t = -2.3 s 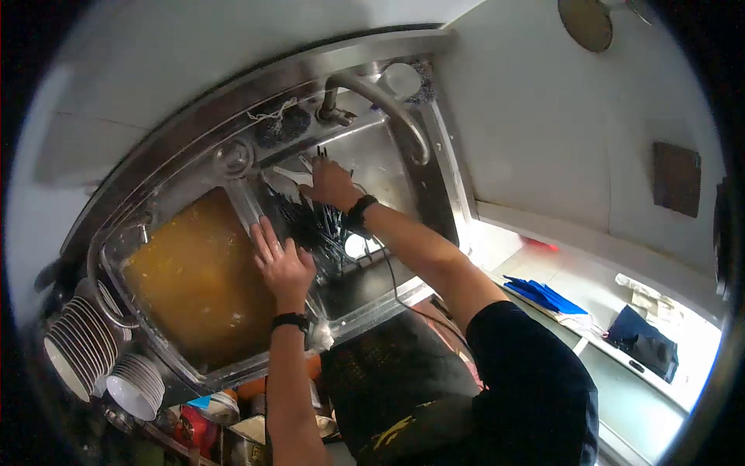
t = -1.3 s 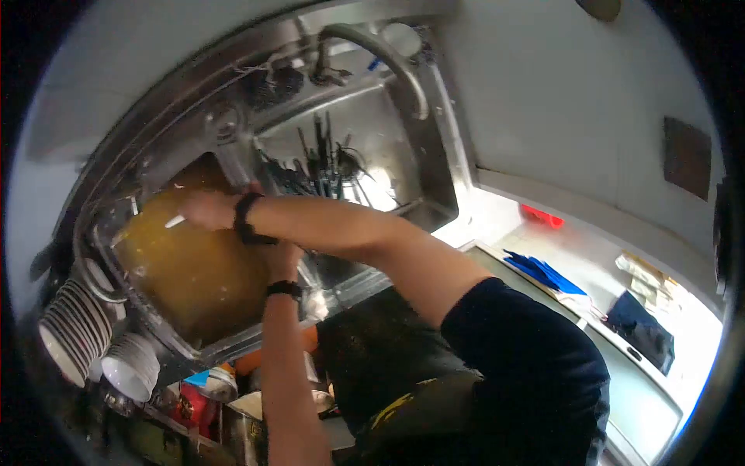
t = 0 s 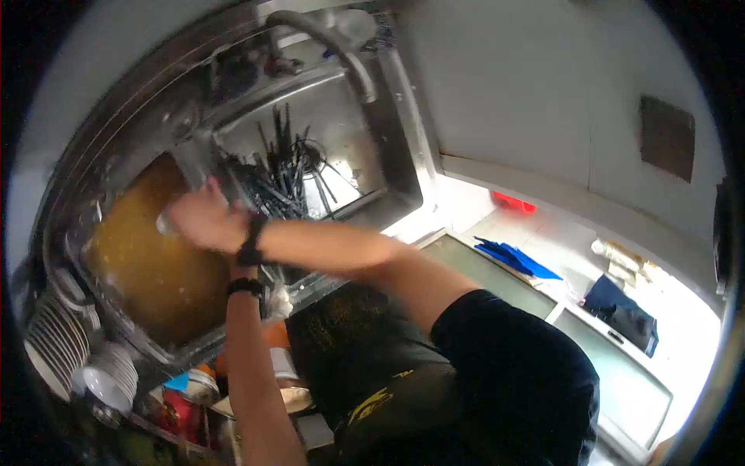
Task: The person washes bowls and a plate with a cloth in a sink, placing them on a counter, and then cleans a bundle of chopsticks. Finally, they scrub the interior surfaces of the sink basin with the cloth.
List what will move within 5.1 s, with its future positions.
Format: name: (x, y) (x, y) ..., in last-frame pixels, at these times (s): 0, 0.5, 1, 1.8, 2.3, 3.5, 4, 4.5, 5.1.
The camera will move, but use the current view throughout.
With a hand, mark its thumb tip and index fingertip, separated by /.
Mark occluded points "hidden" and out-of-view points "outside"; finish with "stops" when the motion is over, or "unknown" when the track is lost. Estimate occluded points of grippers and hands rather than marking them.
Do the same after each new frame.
bundle of black chopsticks: (279, 181) (279, 181) (279, 181) (274, 183) (275, 185) (264, 177) (251, 176) (262, 182) (260, 183)
white soup spoon: (165, 223) (180, 238) hidden hidden hidden hidden hidden hidden hidden
right hand: (202, 230)/(198, 216) (323, 177)/(326, 172) (324, 187)/(323, 182) (307, 203)/(303, 200) (303, 180)/(298, 158) (269, 203)/(289, 175) (258, 215)/(274, 195) (291, 209)/(291, 196) (335, 208)/(330, 205)

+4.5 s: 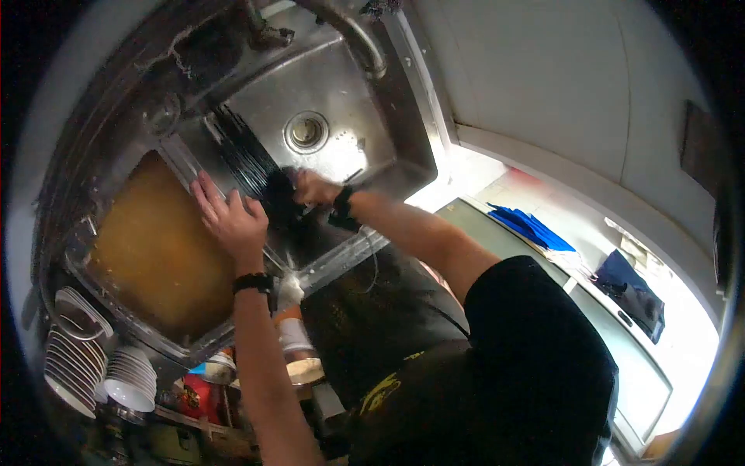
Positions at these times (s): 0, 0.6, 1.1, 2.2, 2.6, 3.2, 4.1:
bundle of black chopsticks: (258, 169) (257, 171) (253, 167) (249, 175) (255, 177) (285, 195) (317, 257)
left hand: (245, 197)/(237, 196) (244, 198)/(235, 195) (246, 198)/(236, 197) (246, 196)/(238, 195) (246, 197)/(236, 195) (293, 181)/(263, 159) (272, 228)/(290, 216)
right hand: (294, 188)/(294, 173) (342, 183)/(336, 179) (269, 182)/(279, 159) (245, 199)/(243, 192) (256, 201)/(258, 200) (282, 201)/(277, 177) (291, 256)/(274, 232)

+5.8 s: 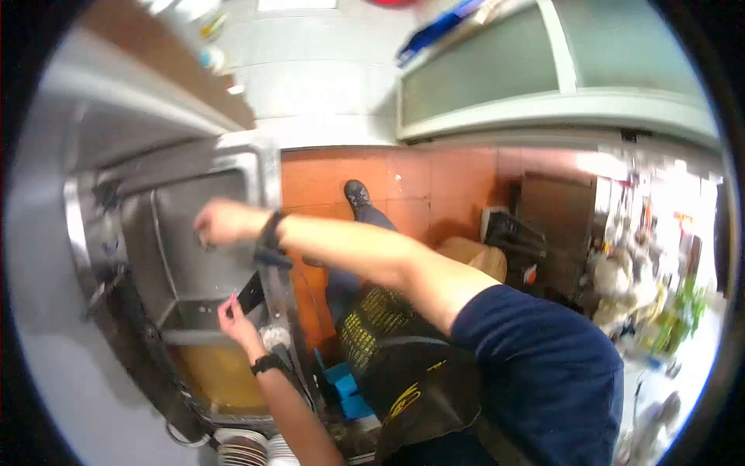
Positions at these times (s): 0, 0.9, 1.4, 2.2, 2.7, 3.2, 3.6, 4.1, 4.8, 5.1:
bundle of black chopsticks: (247, 298) (243, 304) (244, 299) (243, 304) (241, 300) (222, 316) (159, 343) (153, 315) (161, 350) (149, 356)
left hand: (235, 299)/(235, 300) (237, 303)/(238, 304) (237, 297)/(237, 300) (233, 307)/(235, 306) (220, 293)/(214, 297) (186, 313)/(187, 315) (123, 342)/(124, 342) (126, 331)/(129, 322) (155, 355)/(156, 329) (152, 371)/(149, 343)
right hand: (210, 238)/(206, 233) (248, 173)/(254, 171) (249, 175)/(255, 179) (273, 163)/(275, 179) (252, 210)/(253, 230) (200, 270)/(197, 289) (139, 317)/(151, 335) (168, 331)/(172, 321) (174, 386)/(155, 354) (153, 392)/(151, 372)

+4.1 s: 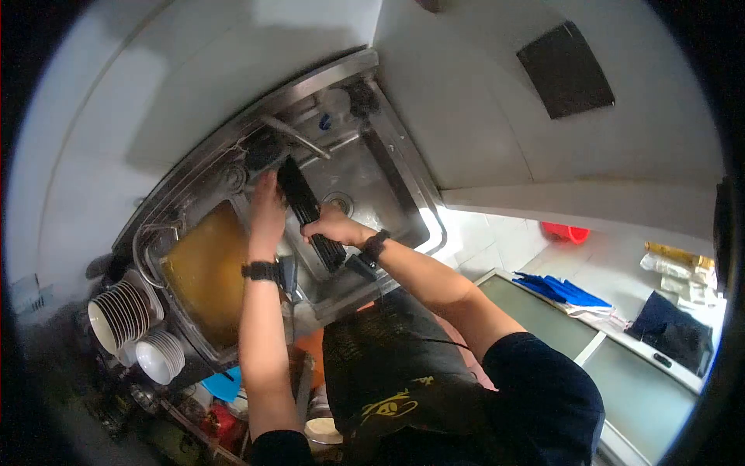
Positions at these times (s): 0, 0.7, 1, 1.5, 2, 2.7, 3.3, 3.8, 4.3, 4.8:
bundle of black chopsticks: (310, 214) (276, 231) (272, 226) (279, 235) (285, 219) (282, 223) (291, 224) (296, 233) (289, 213) (305, 226)
left hand: (278, 185)/(280, 180) (265, 224)/(280, 210) (251, 229)/(267, 210) (283, 226)/(287, 218) (291, 217)/(304, 207) (293, 210)/(286, 212) (284, 209)/(292, 200) (289, 216)/(291, 193) (299, 202)/(289, 203) (307, 210)/(295, 208)
right hand: (303, 236)/(308, 233) (251, 261)/(268, 226) (254, 254)/(252, 230) (289, 214)/(285, 222) (299, 216)/(305, 209) (302, 254)/(310, 235) (303, 259)/(304, 258) (310, 251)/(312, 252) (308, 246)/(315, 218) (315, 251)/(322, 234)

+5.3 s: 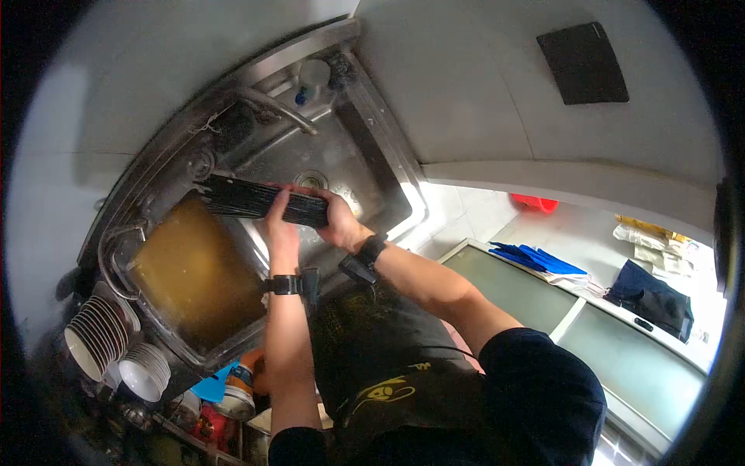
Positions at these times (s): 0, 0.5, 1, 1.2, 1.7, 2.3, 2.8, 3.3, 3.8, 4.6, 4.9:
bundle of black chopsticks: (265, 202) (295, 208) (288, 214) (292, 216) (289, 215) (287, 210) (292, 222) (284, 213) (291, 217) (292, 202) (295, 202)
left hand: (286, 191)/(273, 185) (305, 214)/(301, 207) (268, 205)/(283, 208) (272, 212)/(285, 211) (272, 209)/(284, 208) (292, 210)/(286, 207) (303, 215)/(290, 214) (297, 215)/(292, 213) (277, 194)/(280, 187) (283, 184)/(285, 183) (292, 183)/(283, 182)
right hand: (319, 185)/(297, 188) (298, 190)/(281, 200) (293, 203)/(280, 213) (297, 201)/(282, 210) (295, 197)/(281, 207) (294, 203)/(285, 205) (299, 185)/(281, 208) (301, 184)/(287, 189) (293, 226)/(295, 229) (301, 228)/(298, 217) (293, 226)/(296, 217)

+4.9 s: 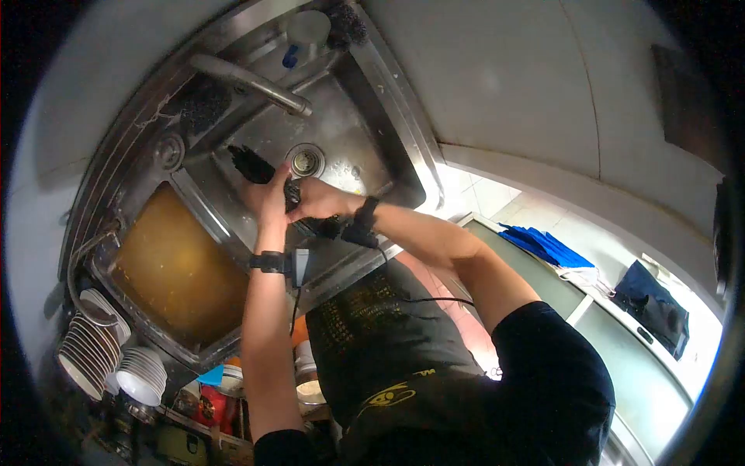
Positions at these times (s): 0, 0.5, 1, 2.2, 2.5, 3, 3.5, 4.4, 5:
bundle of black chopsticks: (285, 190) (279, 195) (275, 194) (216, 226) (196, 232) (196, 259) (173, 290) (186, 314) (184, 312)
left hand: (281, 166)/(270, 164) (277, 171)/(268, 166) (272, 176)/(268, 166) (195, 210)/(193, 203) (169, 216)/(164, 210) (173, 243)/(165, 241) (138, 288)/(137, 280) (162, 314)/(154, 306) (167, 310)/(157, 304)
right hand: (284, 222)/(287, 207) (295, 227)/(295, 214) (294, 231)/(292, 221) (350, 151)/(368, 115) (312, 208)/(302, 175) (304, 236)/(309, 218) (219, 170)/(220, 162) (248, 199)/(233, 190) (267, 199)/(256, 193)

